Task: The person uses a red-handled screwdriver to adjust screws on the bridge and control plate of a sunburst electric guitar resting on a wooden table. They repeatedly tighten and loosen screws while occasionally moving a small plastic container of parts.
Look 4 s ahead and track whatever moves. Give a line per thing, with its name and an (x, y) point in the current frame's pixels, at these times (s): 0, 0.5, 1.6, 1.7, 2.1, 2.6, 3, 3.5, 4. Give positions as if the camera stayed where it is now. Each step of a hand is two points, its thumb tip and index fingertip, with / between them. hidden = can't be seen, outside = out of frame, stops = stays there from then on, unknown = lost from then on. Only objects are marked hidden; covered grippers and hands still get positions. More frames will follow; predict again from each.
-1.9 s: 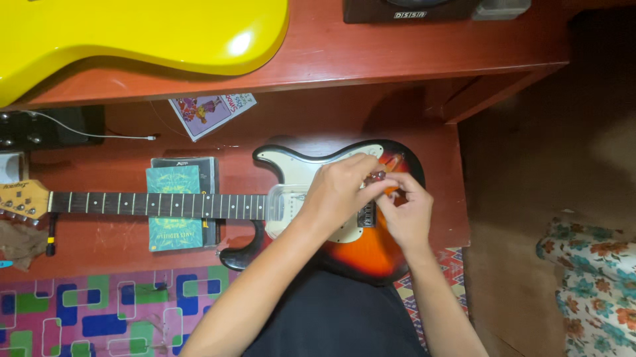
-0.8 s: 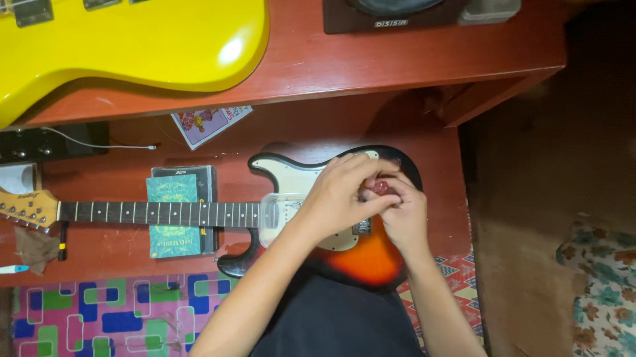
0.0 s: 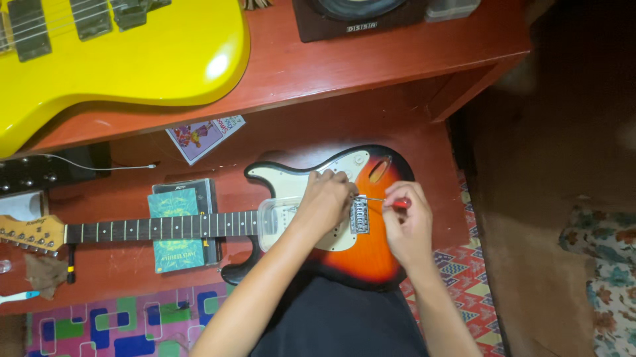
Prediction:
red-handled screwdriver: (392, 202) (404, 205) (363, 209) (356, 208) (311, 207) (279, 208) (268, 199) (250, 198) (250, 194)
small clear plastic container: (276, 220) (276, 220) (289, 228) (287, 228) (243, 229) (233, 227) (231, 227) (237, 237) (237, 237)
left hand: (346, 202)/(355, 195) (347, 201)/(351, 198) (282, 231)/(274, 224) (273, 226)/(258, 214) (217, 230)/(216, 219) (214, 223)/(212, 213) (215, 223)/(207, 211) (237, 205)/(247, 190) (246, 198)/(249, 191)
right hand: (386, 205)/(386, 205) (405, 205)/(409, 204) (367, 211)/(366, 202) (360, 208)/(358, 201) (313, 203)/(312, 203) (272, 206)/(276, 204) (269, 203)/(266, 187) (260, 206)/(271, 178) (264, 199)/(264, 189)

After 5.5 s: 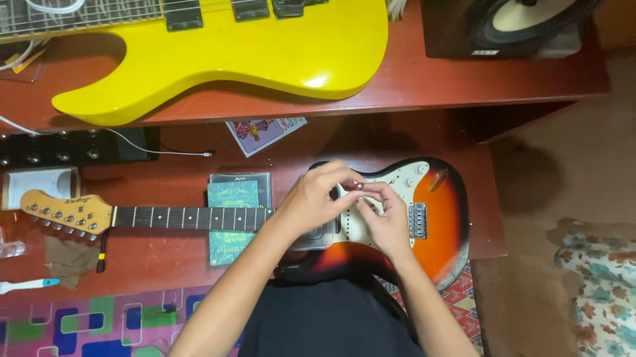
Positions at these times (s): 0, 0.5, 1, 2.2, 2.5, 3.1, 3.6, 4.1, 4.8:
red-handled screwdriver: (352, 186) (347, 188) (346, 187) (278, 204) (378, 197) (437, 181) (442, 171) stops
left hand: (359, 196)/(363, 185) (360, 194)/(355, 183) (361, 193)/(345, 186) (299, 207)/(278, 203) (391, 208)/(378, 192) (388, 186)/(390, 186) (391, 199)/(391, 196) stops
right hand: (357, 201)/(359, 187) (347, 208)/(349, 191) (342, 213)/(347, 207) (325, 222)/(321, 214) (373, 211)/(374, 206) (433, 171)/(426, 179) (439, 162)/(433, 172) stops

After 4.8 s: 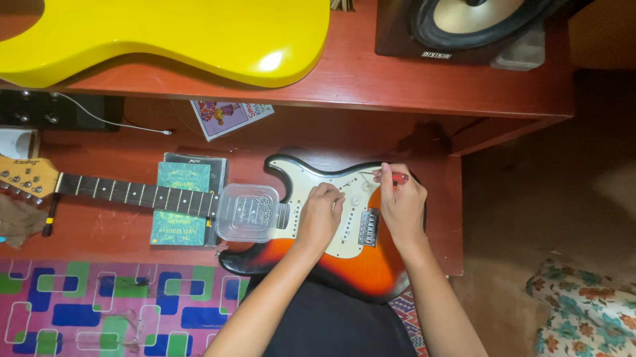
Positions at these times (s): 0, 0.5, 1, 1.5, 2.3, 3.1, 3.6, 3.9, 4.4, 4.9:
red-handled screwdriver: (389, 177) (444, 183) (426, 197) (425, 200) (450, 202) (388, 174) (388, 175) (386, 175) (377, 168) (365, 156)
left hand: (342, 199)/(343, 196) (303, 273)/(297, 282) (254, 278)/(228, 248) (251, 285)/(229, 255) (252, 289)/(221, 255) (260, 279)/(240, 281) (273, 280)/(253, 286) (276, 280)/(256, 285) (306, 253)/(304, 254) (374, 163)/(368, 152)
right hand: (387, 165)/(380, 175) (436, 174)/(429, 181) (417, 193)/(420, 187) (416, 198)/(420, 193) (438, 197)/(437, 197) (385, 163)/(378, 177) (384, 163)/(378, 178) (382, 164)/(377, 180) (366, 162)/(368, 176) (363, 167)/(372, 158)

